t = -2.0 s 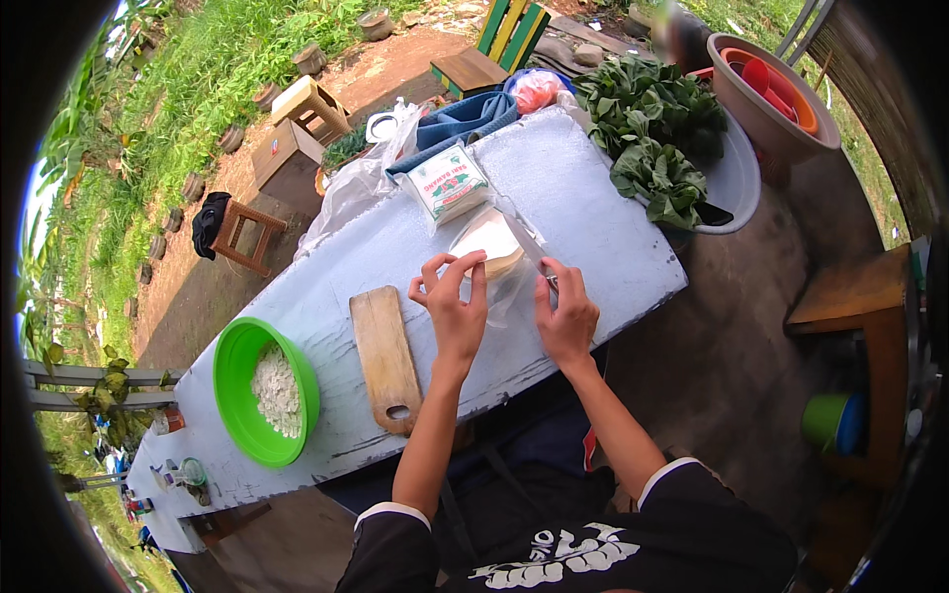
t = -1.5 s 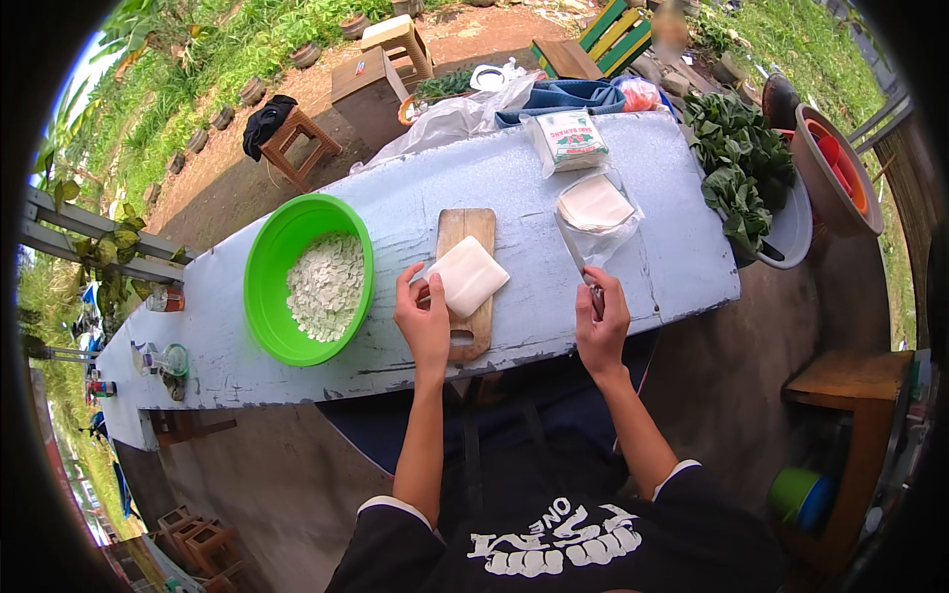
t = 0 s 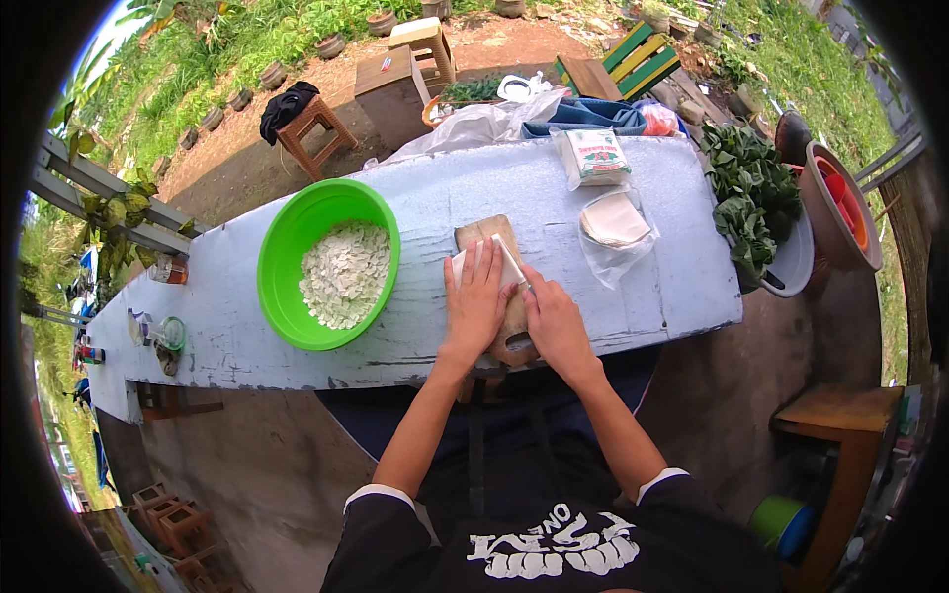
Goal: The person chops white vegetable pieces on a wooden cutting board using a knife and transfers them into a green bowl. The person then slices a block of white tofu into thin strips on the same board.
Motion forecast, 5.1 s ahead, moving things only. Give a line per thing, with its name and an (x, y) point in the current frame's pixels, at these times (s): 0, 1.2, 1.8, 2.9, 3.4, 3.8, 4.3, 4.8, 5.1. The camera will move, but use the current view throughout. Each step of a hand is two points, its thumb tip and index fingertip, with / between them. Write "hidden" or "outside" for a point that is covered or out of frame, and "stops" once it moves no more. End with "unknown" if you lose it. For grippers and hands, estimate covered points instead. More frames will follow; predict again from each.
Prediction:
kitchen knife: (517, 271) (503, 258) (507, 267) (516, 281) (519, 289) (524, 296) (529, 296) (500, 263) (497, 260)
right hand: (527, 296)/(526, 268) (507, 289)/(507, 255) (511, 293)/(509, 261) (524, 321)/(518, 283) (529, 333)/(525, 292) (533, 337)/(531, 304) (542, 338)/(539, 302) (506, 288)/(504, 259) (504, 286)/(502, 258)

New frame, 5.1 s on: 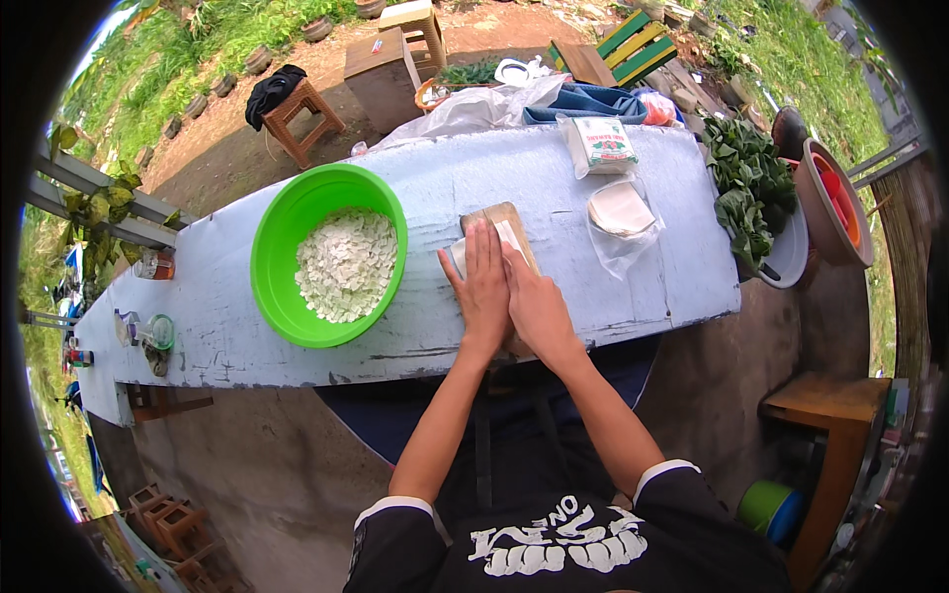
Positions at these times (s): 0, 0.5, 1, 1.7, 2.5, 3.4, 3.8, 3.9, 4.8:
kitchen knife: (503, 248) (508, 258) (513, 268) (525, 300) (503, 252) (500, 252) (504, 261) (505, 263) (520, 295)
right hand: (510, 275)/(507, 246) (513, 283)/(509, 255) (521, 297)/(518, 268) (537, 339)/(534, 306) (514, 282)/(505, 251) (510, 276)/(503, 250) (517, 289)/(509, 262) (518, 292)/(510, 265) (535, 329)/(529, 300)

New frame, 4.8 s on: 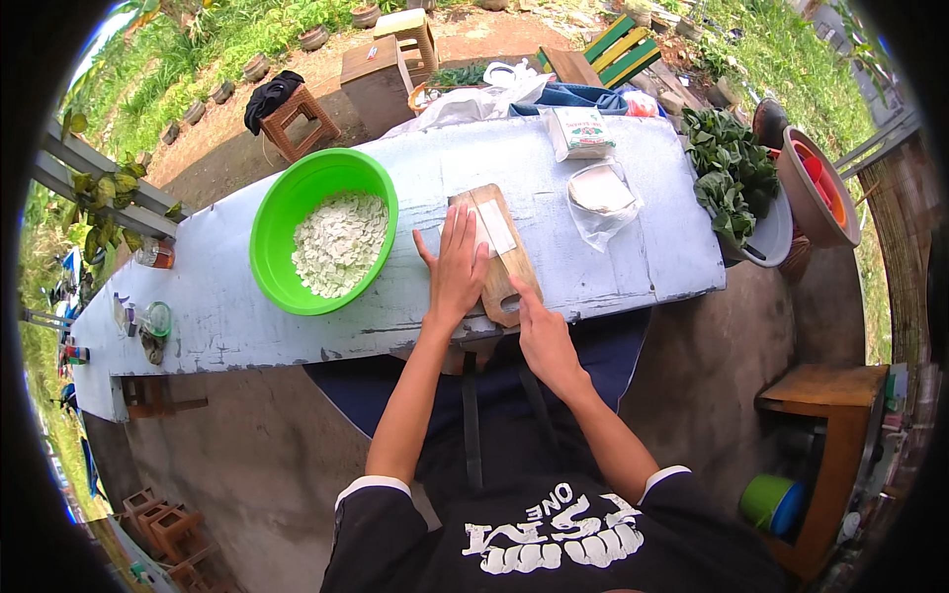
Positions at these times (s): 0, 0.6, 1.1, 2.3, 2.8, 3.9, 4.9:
kitchen knife: (507, 271) (486, 234) (481, 234) (494, 261) (501, 270) (478, 236) (484, 250)
right hand: (522, 304)/(516, 277) (496, 266)/(490, 232) (494, 264)/(487, 235) (507, 294)/(500, 266) (517, 305)/(510, 278) (489, 266)/(483, 234) (499, 283)/(489, 254)

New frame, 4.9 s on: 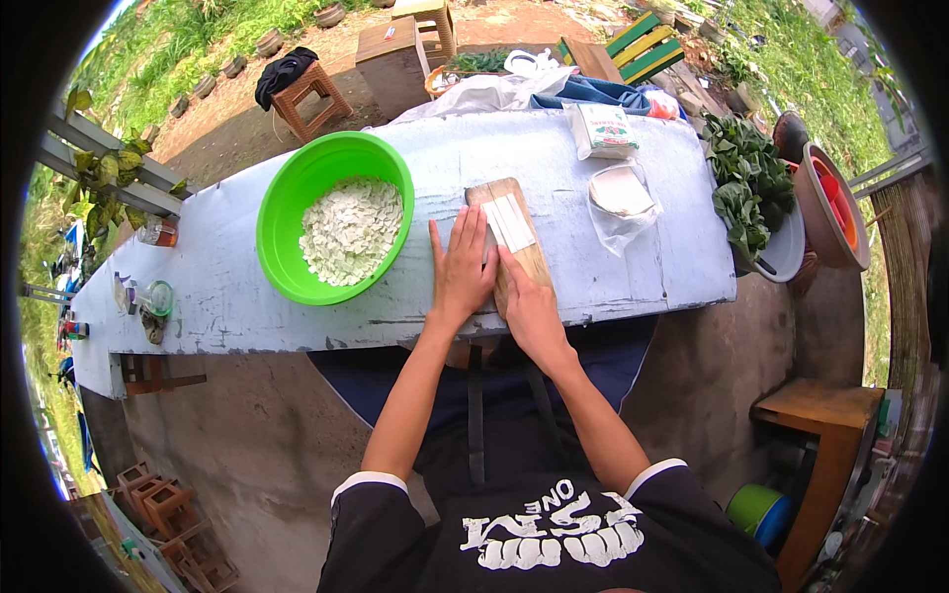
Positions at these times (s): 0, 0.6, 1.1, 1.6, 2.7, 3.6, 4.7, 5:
kitchen knife: (498, 245) (510, 273) (504, 243) (490, 231) (498, 248) (517, 251) (491, 231) (492, 231)
right hand: (511, 280)/(503, 249) (524, 311)/(518, 280) (517, 274)/(510, 245) (502, 261)/(494, 235) (511, 286)/(504, 252) (529, 283)/(521, 256) (500, 266)/(494, 234) (500, 265)/(494, 236)

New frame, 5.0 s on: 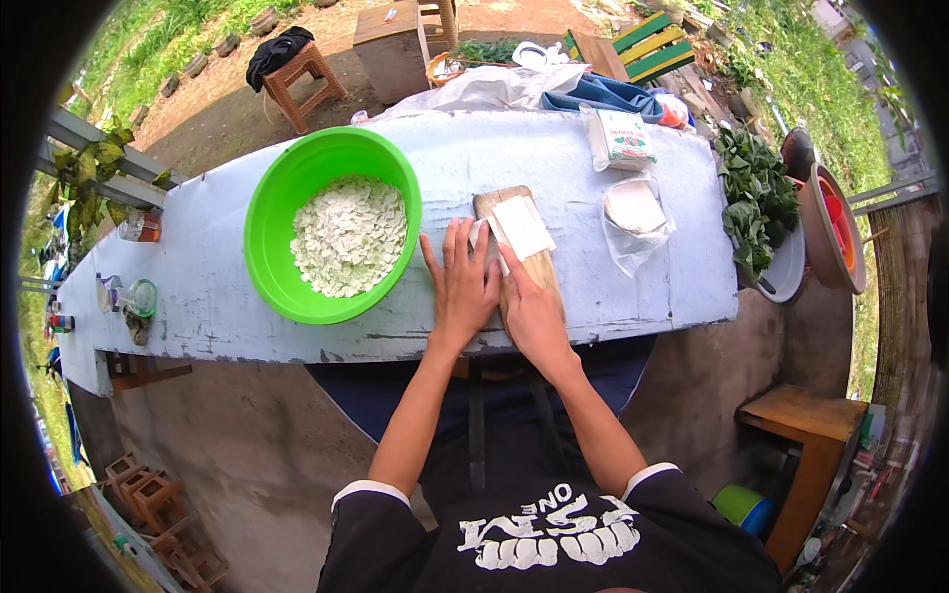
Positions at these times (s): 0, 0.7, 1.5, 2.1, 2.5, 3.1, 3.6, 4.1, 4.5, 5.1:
kitchen knife: (500, 242) (509, 266) (521, 261) (504, 246) (504, 247) (499, 246) (503, 250) (507, 258) (514, 268) (523, 277)
right hand: (508, 279)/(502, 247) (523, 309)/(517, 276) (536, 297)/(529, 268) (516, 281)/(509, 247) (521, 283)/(512, 253) (517, 282)/(504, 249) (525, 290)/(512, 255) (532, 300)/(518, 264) (537, 308)/(525, 276) (550, 319)/(539, 290)

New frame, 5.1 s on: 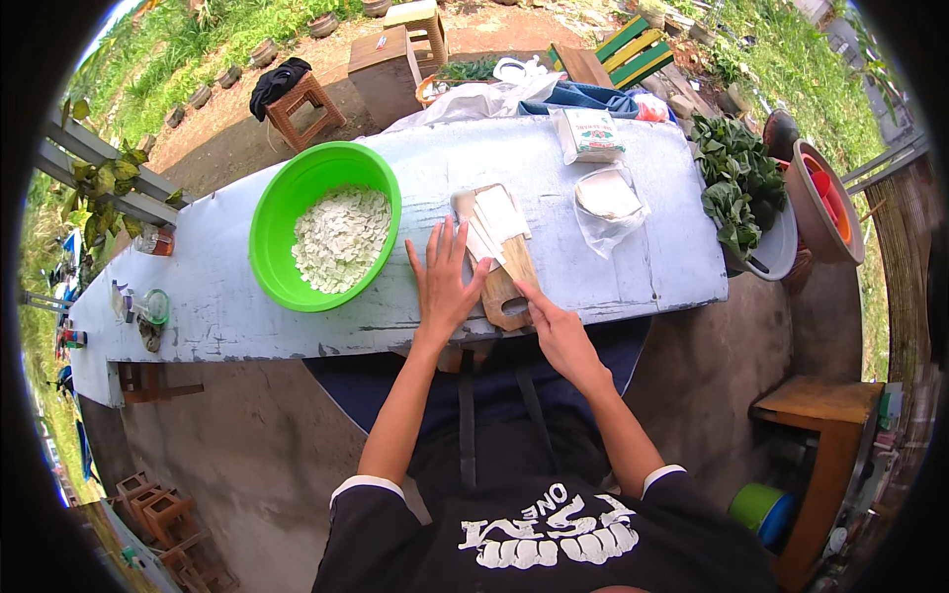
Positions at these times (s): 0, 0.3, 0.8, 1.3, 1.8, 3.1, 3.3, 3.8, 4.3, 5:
kitchen knife: (504, 268) (506, 254) (486, 248) (484, 246) (484, 249) (503, 278) (508, 283) (483, 242) (481, 245) (484, 256)
right hand: (532, 307)/(520, 280) (527, 286)/(517, 260) (508, 279)/(492, 249) (507, 274)/(492, 250) (503, 274)/(490, 251) (531, 318)/(519, 293) (533, 313)/(521, 288) (506, 274)/(493, 249) (500, 272)/(487, 249) (503, 279)/(490, 259)

